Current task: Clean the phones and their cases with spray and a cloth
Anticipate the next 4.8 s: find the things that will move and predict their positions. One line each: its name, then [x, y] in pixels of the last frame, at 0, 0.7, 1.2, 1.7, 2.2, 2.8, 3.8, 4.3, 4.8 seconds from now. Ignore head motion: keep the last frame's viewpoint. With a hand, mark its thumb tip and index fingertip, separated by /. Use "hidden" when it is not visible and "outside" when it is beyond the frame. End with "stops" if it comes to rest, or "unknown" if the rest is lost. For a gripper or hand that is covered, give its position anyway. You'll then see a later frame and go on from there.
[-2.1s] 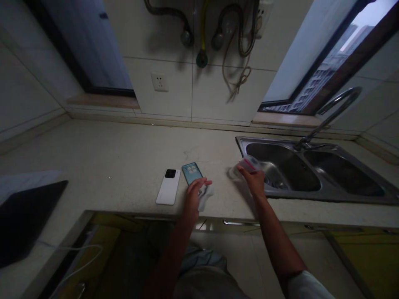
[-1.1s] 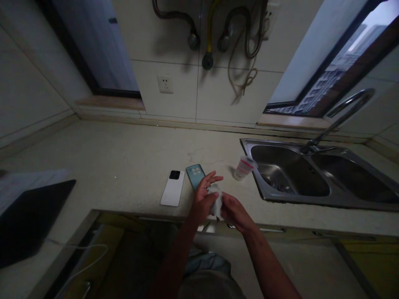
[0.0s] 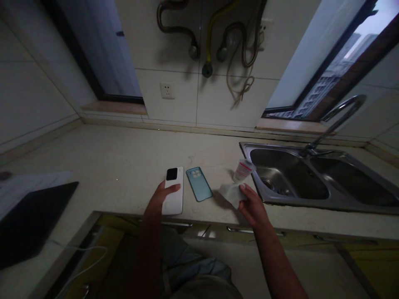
white smartphone: [173, 191] [201, 193] [198, 188] [197, 191] [199, 189] [198, 195] [196, 188] [193, 188] [192, 187]
small white wiping cloth: [232, 194] [199, 173] [196, 196] [201, 169] [191, 196] [190, 172] [191, 191] [193, 196] [196, 182]
left hand: [181, 186]/[178, 182] [193, 172]/[207, 172] [186, 173]/[203, 172] [190, 173]/[202, 171] [189, 176]/[204, 173] [193, 177]/[198, 169] [185, 175]/[199, 171] [185, 176]/[194, 174] [190, 177]/[189, 174]
right hand: [240, 186]/[237, 187] [195, 185]/[193, 179] [193, 222]/[194, 206] [190, 192]/[194, 176] [191, 219]/[191, 196] [187, 193]/[189, 171] [192, 216]/[192, 192] [194, 221]/[197, 197] [202, 191]/[197, 180]

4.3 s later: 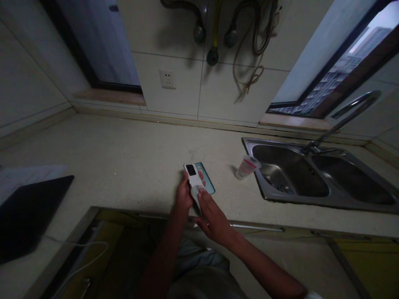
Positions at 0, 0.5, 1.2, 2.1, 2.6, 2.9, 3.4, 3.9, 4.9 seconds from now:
white smartphone: [196, 184] [195, 184] [200, 192] [202, 188] [203, 184] [200, 184] [194, 185] [194, 180] [195, 184]
small white wiping cloth: [196, 194] [199, 179] [196, 175] [207, 177] [189, 192] [205, 195] [206, 192] [207, 189] [210, 190]
left hand: [187, 172]/[196, 170] [192, 173]/[191, 171] [189, 171]/[207, 169] [184, 171]/[202, 167] [183, 172]/[202, 167] [179, 172]/[197, 164] [175, 174]/[189, 168] [176, 171]/[190, 167] [186, 176]/[196, 168]
right hand: [196, 218]/[200, 194] [205, 189]/[200, 177] [195, 195]/[197, 178] [206, 201]/[209, 179] [192, 223]/[188, 199] [209, 215]/[207, 196] [213, 193]/[212, 183] [212, 206]/[204, 197] [214, 201]/[203, 200]

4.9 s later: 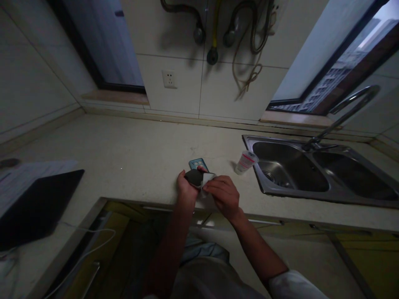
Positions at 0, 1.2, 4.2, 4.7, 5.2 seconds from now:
white smartphone: [195, 178] [191, 186] [202, 212] [207, 206] [204, 210]
small white wiping cloth: [208, 180] [199, 196] [210, 189] [216, 191] [209, 192]
left hand: [186, 171]/[195, 163] [191, 169]/[193, 174] [207, 177]/[210, 185] [209, 175]/[213, 189] [211, 185]/[210, 194]
right hand: [211, 191]/[202, 190] [198, 194]/[195, 191] [215, 193]/[209, 197] [221, 187]/[216, 186] [214, 193]/[206, 193]

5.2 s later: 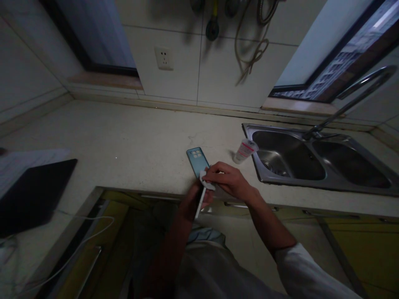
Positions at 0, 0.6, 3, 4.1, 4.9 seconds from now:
white smartphone: [201, 198] [200, 199] [192, 194] [173, 166] [173, 167]
small white wiping cloth: [206, 180] [212, 179] [203, 183] [202, 167] [203, 171]
left hand: [209, 174]/[207, 183] [213, 188]/[215, 187] [202, 175]/[207, 178] [172, 150]/[165, 152] [182, 160]/[168, 150]
right hand: [211, 181]/[203, 182] [213, 175]/[211, 179] [207, 187]/[201, 184] [205, 167]/[201, 162] [205, 178]/[202, 177]

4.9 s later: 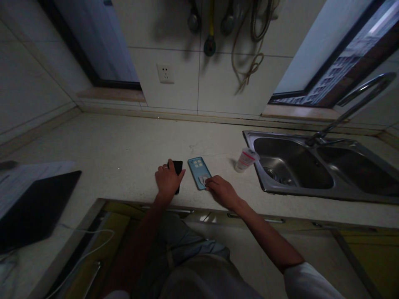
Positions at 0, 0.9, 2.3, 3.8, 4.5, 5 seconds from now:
teal phone case: [200, 173] [206, 188] [200, 179] [202, 184] [198, 182] [200, 186]
small white wiping cloth: [204, 181] [212, 159] [201, 193] [195, 170] [206, 193] [217, 167]
left hand: [184, 169]/[169, 159] [195, 166]/[213, 167] [186, 165]/[201, 160] [191, 166]/[204, 164] [186, 165]/[203, 165] [201, 171]/[199, 164]
right hand: [207, 188]/[204, 187] [216, 167]/[212, 164] [200, 201]/[201, 206] [195, 177]/[193, 178] [212, 189]/[211, 191] [226, 165]/[224, 164]

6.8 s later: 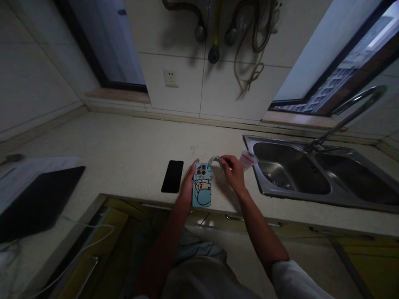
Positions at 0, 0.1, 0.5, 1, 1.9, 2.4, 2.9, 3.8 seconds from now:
white smartphone: [173, 176] [173, 176] [173, 176] [173, 176] [174, 179] [197, 183] [196, 180] [207, 178]
teal phone case: [202, 184] [199, 183] [193, 179] [195, 180] [196, 181] [197, 179] [197, 177] [206, 177]
small white wiping cloth: [214, 160] [219, 164] [222, 174] stops
left hand: [195, 166]/[197, 161] [194, 163]/[194, 158] [209, 170]/[207, 160] [209, 172]/[202, 165] [182, 175]/[172, 170] [205, 179]/[193, 175] [203, 176]/[192, 169] [201, 170]/[196, 159]
right hand: [223, 161]/[220, 159] [223, 165]/[221, 162] [231, 170]/[231, 170] [224, 172]/[223, 166] [205, 184]/[204, 179] [208, 179]/[203, 176] [206, 177]/[205, 176] [206, 171]/[205, 169]

